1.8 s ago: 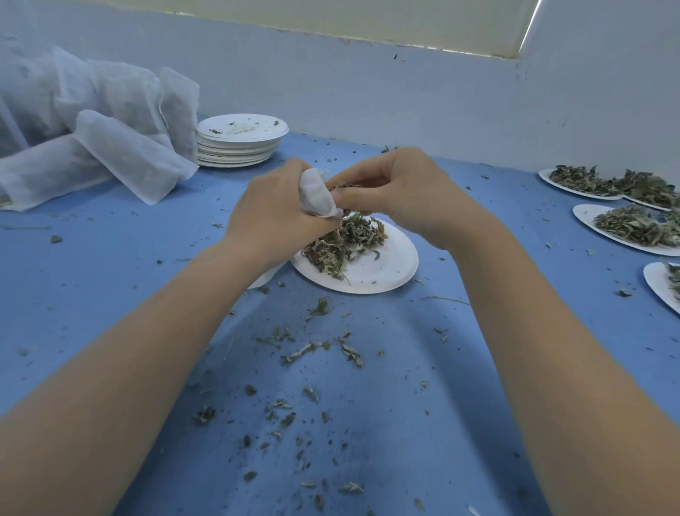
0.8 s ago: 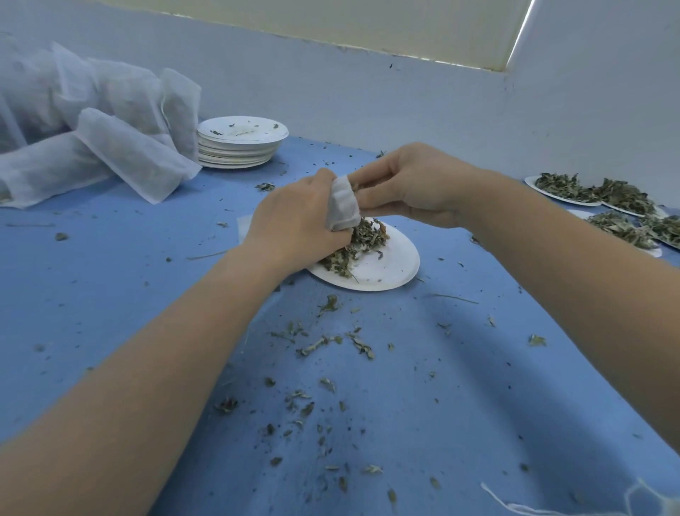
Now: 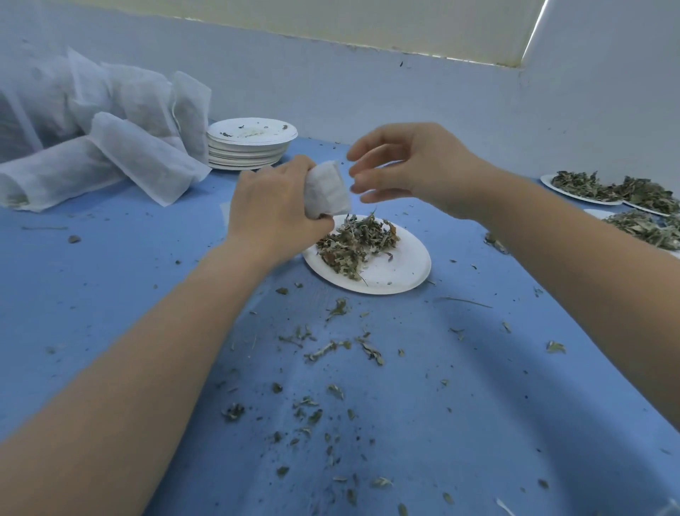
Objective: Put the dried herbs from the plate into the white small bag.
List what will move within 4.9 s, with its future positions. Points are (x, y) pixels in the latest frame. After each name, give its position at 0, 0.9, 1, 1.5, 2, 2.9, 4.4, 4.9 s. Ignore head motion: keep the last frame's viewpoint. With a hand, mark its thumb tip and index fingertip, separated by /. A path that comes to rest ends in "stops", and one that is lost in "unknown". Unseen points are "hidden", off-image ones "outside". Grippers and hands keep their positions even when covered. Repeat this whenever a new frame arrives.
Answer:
small white mesh bag: (322, 191) (308, 210) (309, 209) (313, 213) (326, 218) (330, 211) (310, 201) (309, 207)
left hand: (330, 210)/(311, 173) (325, 228)/(309, 199) (325, 227)/(308, 196) (320, 233)/(310, 194) (324, 236)/(318, 193) (346, 229)/(329, 188) (313, 222)/(300, 187) (312, 226)/(299, 194)
right hand: (360, 179)/(350, 163) (370, 251)/(362, 229) (371, 252)/(368, 236) (401, 196)/(391, 186) (394, 186)/(366, 194) (349, 211)/(329, 197) (376, 248)/(335, 235) (370, 258)/(345, 244)

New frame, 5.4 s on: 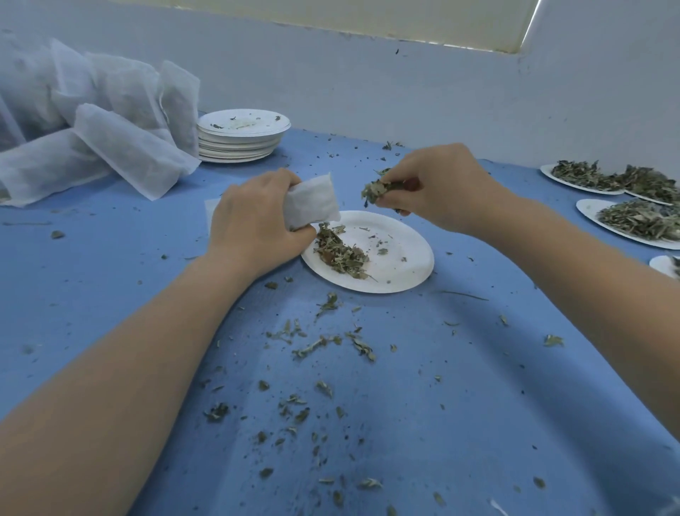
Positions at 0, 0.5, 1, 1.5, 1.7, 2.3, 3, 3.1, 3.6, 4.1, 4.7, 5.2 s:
small white mesh bag: (307, 202) (318, 206) (319, 202) (321, 200) (310, 191) (296, 192) (297, 195) (298, 195) (312, 193) (301, 184) (320, 203) (322, 208)
left hand: (307, 224)/(295, 187) (321, 230)/(309, 189) (328, 226)/(314, 185) (339, 218)/(318, 177) (311, 217)/(299, 169) (295, 211)/(281, 181) (296, 215)/(282, 181) (297, 216)/(283, 181) (318, 216)/(304, 182) (322, 204)/(300, 178) (339, 224)/(320, 185) (339, 225)/(328, 184)
right hand: (375, 192)/(384, 201) (342, 205)/(338, 201) (336, 198)/(328, 189) (330, 175)/(328, 192) (350, 187)/(335, 198) (312, 239)/(316, 229) (334, 247)/(330, 239) (346, 219)/(341, 210) (339, 153)/(345, 139) (328, 181)/(325, 162) (336, 203)/(327, 185) (330, 214)/(312, 223)

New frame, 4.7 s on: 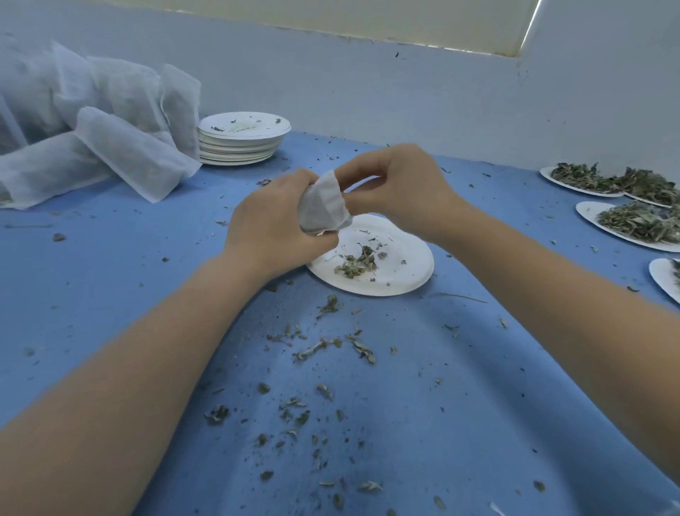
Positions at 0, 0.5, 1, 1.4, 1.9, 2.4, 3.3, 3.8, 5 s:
left hand: (339, 227)/(320, 187) (339, 227)/(328, 187) (325, 215)/(312, 183) (325, 216)/(312, 184) (321, 210)/(308, 183) (319, 212)/(306, 186) (334, 214)/(317, 184) (338, 216)/(316, 187) (309, 232)/(295, 191)
right hand: (335, 205)/(327, 188) (330, 217)/(312, 226) (382, 224)/(355, 227) (386, 230)/(337, 234) (375, 240)/(346, 247) (345, 268)/(337, 268) (315, 201)/(304, 183) (316, 194)/(291, 184) (362, 244)/(383, 206)

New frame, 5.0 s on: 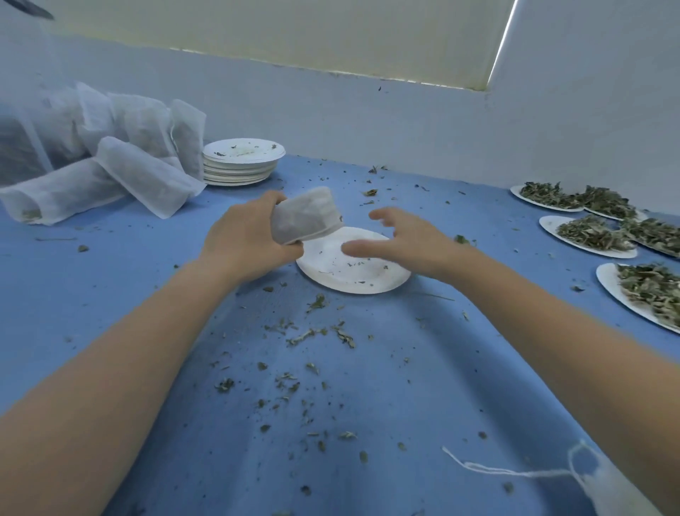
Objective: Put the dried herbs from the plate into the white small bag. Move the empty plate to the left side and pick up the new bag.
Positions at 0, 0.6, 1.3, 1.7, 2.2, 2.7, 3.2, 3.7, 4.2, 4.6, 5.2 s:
small white mesh bag: (301, 217) (216, 178) (183, 156) (181, 171) stops
white paper plate: (353, 261) (290, 187) (246, 147) stops
white paper plate: (645, 298) (645, 298) (645, 298) (645, 298) (645, 298) (645, 298) (627, 293) (591, 276) (401, 275) (386, 288) (404, 311)
pile of dried herbs: (652, 289) (652, 289) (652, 289) (652, 289) (652, 289) (652, 289) (646, 280) (606, 260) (406, 259) (389, 276) (400, 305)
left hand: (301, 241)/(289, 207) (222, 188)/(190, 190) (191, 165)/(148, 157) (207, 159)/(174, 134) (447, 229)/(452, 219) (663, 311)/(604, 272) (666, 314)/(587, 262) (670, 314)/(552, 256) (428, 321)/(349, 264) (380, 313)/(320, 272) (675, 496)/(617, 434)
right hand: (345, 251)/(364, 220) (270, 226)/(330, 183) (214, 156)/(272, 141) (214, 143)/(260, 132) (443, 192)/(478, 175) (663, 287)/outside (650, 279)/outside (593, 269)/(670, 261) (375, 284)/(451, 247) (372, 288)/(441, 274) (670, 452)/(638, 435)

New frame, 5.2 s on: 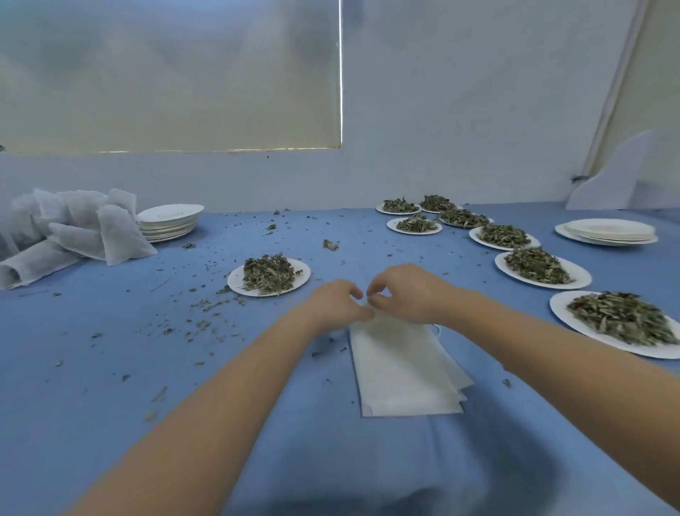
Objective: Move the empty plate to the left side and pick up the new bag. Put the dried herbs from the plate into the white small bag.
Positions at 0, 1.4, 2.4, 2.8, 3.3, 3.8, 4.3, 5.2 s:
small white mesh bag: (404, 362) (308, 246) (255, 228) (270, 230) (243, 254) (246, 265) (247, 261) (249, 257)
left hand: (372, 310)/(364, 301) (318, 190)/(321, 188) (289, 244)/(302, 189) (260, 235)/(258, 204) (230, 260)/(226, 227) (235, 269)/(234, 243) (241, 268)/(236, 244) (255, 259)/(243, 238)
right hand: (367, 293)/(371, 298) (310, 200)/(319, 220) (304, 197)/(282, 211) (247, 164)/(224, 213) (229, 211)/(230, 233) (274, 268)/(276, 263) (263, 222)/(262, 216) (252, 247)/(243, 239)

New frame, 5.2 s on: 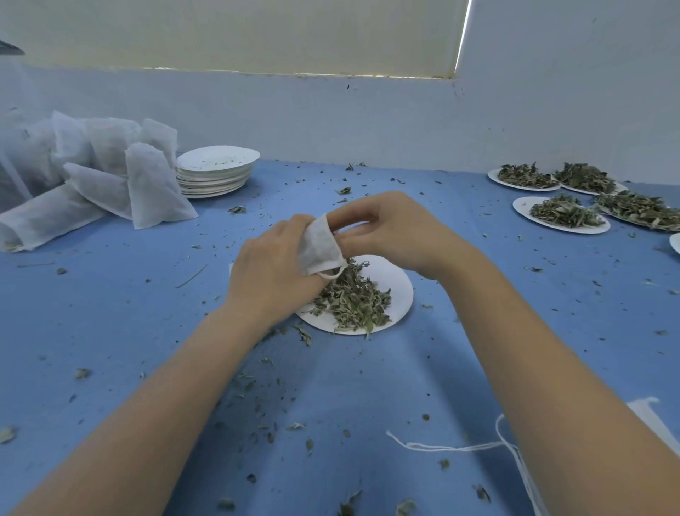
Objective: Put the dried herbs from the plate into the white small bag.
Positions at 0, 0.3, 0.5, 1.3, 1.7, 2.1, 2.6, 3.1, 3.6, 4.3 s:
small white mesh bag: (318, 248) (313, 244) (311, 238) (297, 245) (295, 247) (300, 253) (304, 251) (305, 250) (314, 256) (311, 260)
left hand: (330, 261)/(314, 221) (330, 255)/(310, 220) (325, 251)/(305, 217) (298, 264)/(288, 223) (294, 266)/(285, 227) (309, 272)/(301, 229) (316, 265)/(310, 227) (317, 260)/(304, 226) (321, 265)/(311, 232) (323, 272)/(318, 236)
right hand: (331, 250)/(318, 233) (329, 238)/(316, 222) (347, 231)/(332, 210) (330, 275)/(334, 257) (349, 237)/(348, 221) (336, 251)/(327, 238) (328, 247)/(316, 230) (324, 250)/(307, 236) (314, 254)/(304, 249) (318, 265)/(312, 282)

